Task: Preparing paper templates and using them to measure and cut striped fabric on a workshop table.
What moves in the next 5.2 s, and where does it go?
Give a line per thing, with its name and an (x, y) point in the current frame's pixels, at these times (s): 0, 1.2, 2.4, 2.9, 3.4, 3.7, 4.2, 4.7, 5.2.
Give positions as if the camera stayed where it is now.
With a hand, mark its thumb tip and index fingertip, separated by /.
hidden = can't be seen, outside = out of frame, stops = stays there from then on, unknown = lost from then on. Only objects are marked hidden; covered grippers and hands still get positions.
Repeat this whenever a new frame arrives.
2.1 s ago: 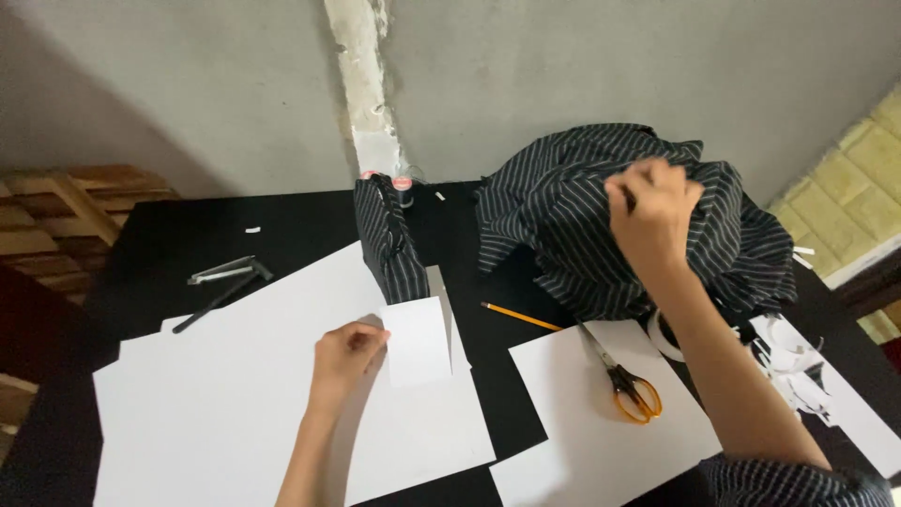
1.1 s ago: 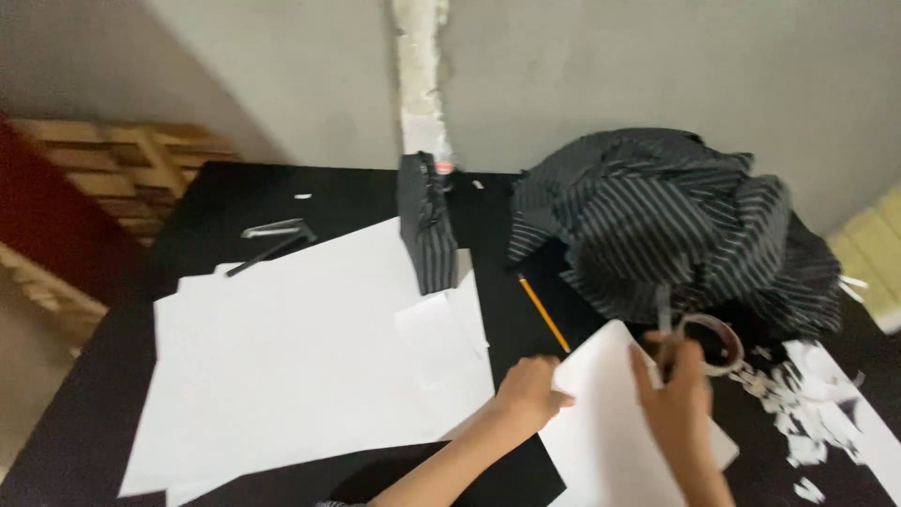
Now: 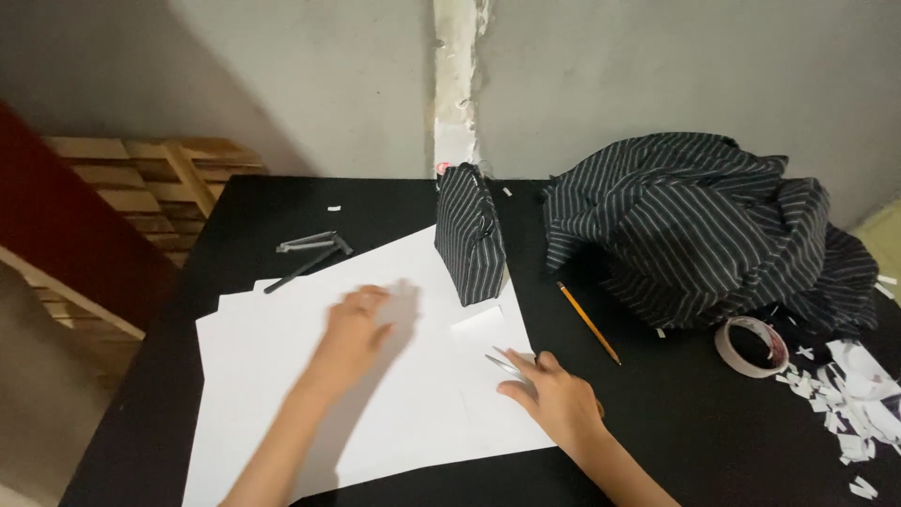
black pinstriped shirt fabric: (693, 232) (693, 232) (735, 262) (717, 215) (684, 219) (706, 230) (672, 261) (700, 248) (696, 269)
small white paper template: (486, 349) (672, 365) (772, 397) stops
orange-handled scissors: (532, 379) (731, 392) (779, 427) stops
left hand: (388, 328)/(390, 297) (575, 403)/(577, 347) (623, 353)/(637, 293) (490, 220)/(501, 200) (517, 99)/(499, 126) (474, 131)/(461, 149) (583, 352)/(617, 324) (605, 255)/(605, 239) (559, 242)/(554, 249)
right hand: (505, 390)/(512, 352) (697, 389)/(692, 365) (674, 374)/(706, 335) outside/(858, 146) (720, 234)/(667, 215) (883, 186)/(889, 222) (624, 467)/(612, 445) (655, 405)/(686, 365) (683, 481)/(704, 429)

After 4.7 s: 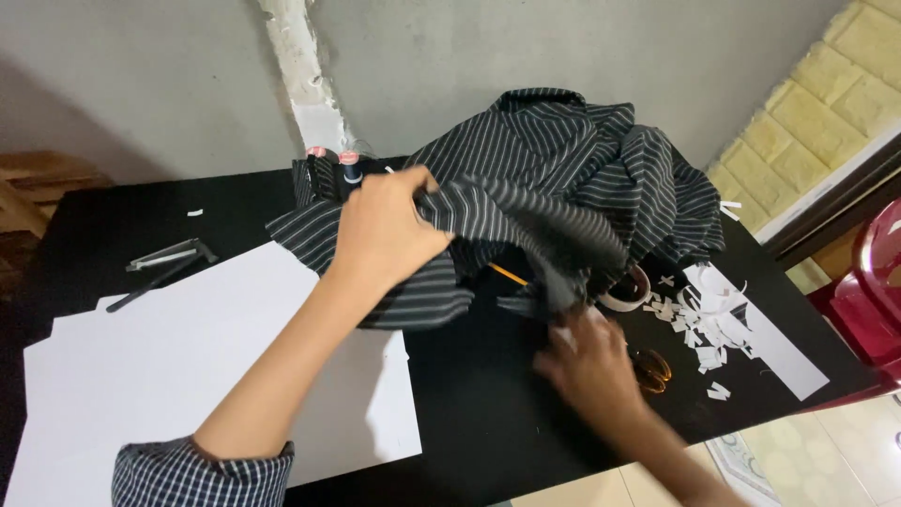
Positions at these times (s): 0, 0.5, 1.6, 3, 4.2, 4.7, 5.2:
black pinstriped shirt fabric: (542, 204) (543, 226) (542, 219) (539, 247) (522, 268) stops
small white paper template: (584, 321) (584, 321) (513, 343) (607, 371) (522, 328) (450, 435) (433, 443)
left hand: (441, 225)/(441, 209) (400, 219)/(395, 226) (355, 228)/(370, 213) (444, 388)/(469, 357) (464, 483)/(430, 395) (428, 478)/(418, 421) (396, 464)/(386, 409)
right hand: (536, 361)/(560, 318) (564, 427)/(579, 375) (559, 334)/(559, 327) (636, 338)/(628, 337) (559, 350)/(559, 352) (488, 451)/(491, 456) (469, 460)/(470, 434)

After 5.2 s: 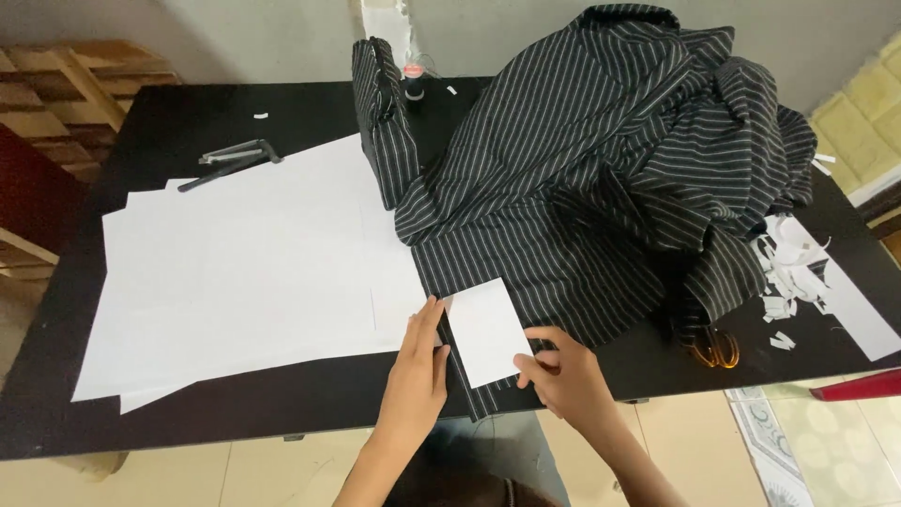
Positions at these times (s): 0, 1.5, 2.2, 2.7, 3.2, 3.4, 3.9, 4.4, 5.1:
orange-handled scissors: (708, 339) (708, 339) (721, 345) (800, 440) (656, 451) (596, 455) (586, 440) (584, 424) (581, 422)
left hand: (446, 354)/(441, 301) (470, 361)/(473, 324) (483, 365)/(479, 329) (484, 362)/(463, 308) (486, 362)/(457, 316) (486, 363)/(457, 318) stops
right hand: (518, 359)/(518, 339) (509, 364)/(517, 333) (711, 350)/(716, 345) (795, 464)/(809, 474) unknown

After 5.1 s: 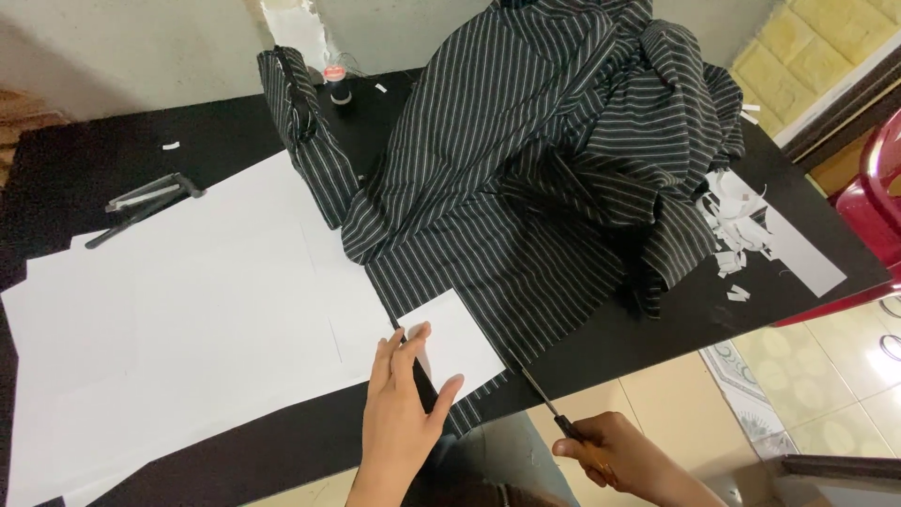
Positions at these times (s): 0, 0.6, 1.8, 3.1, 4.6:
orange-handled scissors: (563, 424) (563, 423) (546, 410) (530, 387) (515, 373)
right hand: (551, 442)/(574, 467) (567, 433)/(582, 471) (536, 421)/(571, 457) (536, 395)/(567, 446) (505, 384)/(548, 419)

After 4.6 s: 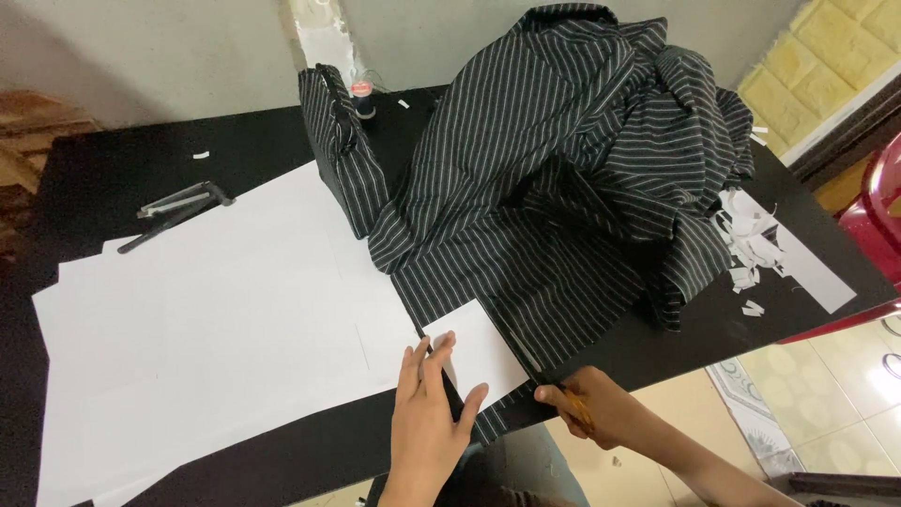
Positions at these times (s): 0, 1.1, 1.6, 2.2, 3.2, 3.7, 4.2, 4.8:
small white paper template: (477, 355) (477, 355) (477, 355) (477, 355) (471, 423) (258, 350) (269, 343) (269, 343)
orange-handled scissors: (543, 382) (540, 364) (532, 356) (526, 344) (592, 378) (598, 389) (620, 347) (593, 322)
left hand: (484, 387)/(452, 344) (484, 387)/(452, 349) (485, 387)/(451, 347) (485, 387)/(452, 347) (483, 478)/(472, 424) (259, 375)/(243, 335) (554, 435)/(523, 379) (519, 425)/(515, 409)
right hand: (531, 393)/(575, 428) (522, 362)/(574, 408) (514, 360)/(565, 403) (507, 344)/(556, 383) (593, 360)/(613, 418) (626, 388)/(621, 407) (657, 345)/(652, 383) (596, 330)/(649, 329)

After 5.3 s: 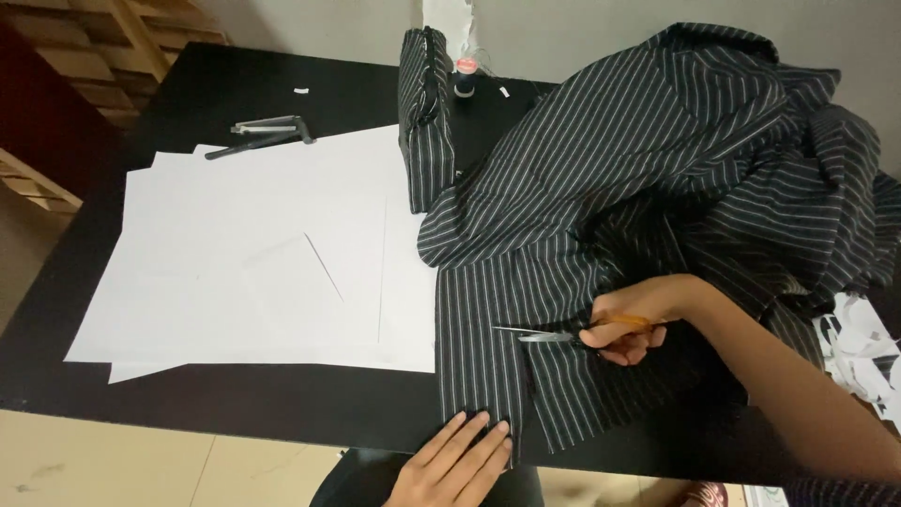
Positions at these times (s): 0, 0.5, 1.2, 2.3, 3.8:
orange-handled scissors: (580, 331) (577, 327) (578, 325) (556, 331) (524, 338)
left hand: (507, 461)/(510, 446) (511, 465)/(508, 443) (545, 472)/(544, 394) (539, 468)/(554, 411) (544, 479)/(569, 430)
right hand: (577, 340)/(630, 362) (585, 350)/(623, 344) (588, 357)/(626, 337) (578, 350)/(590, 357) (553, 356)/(568, 356)

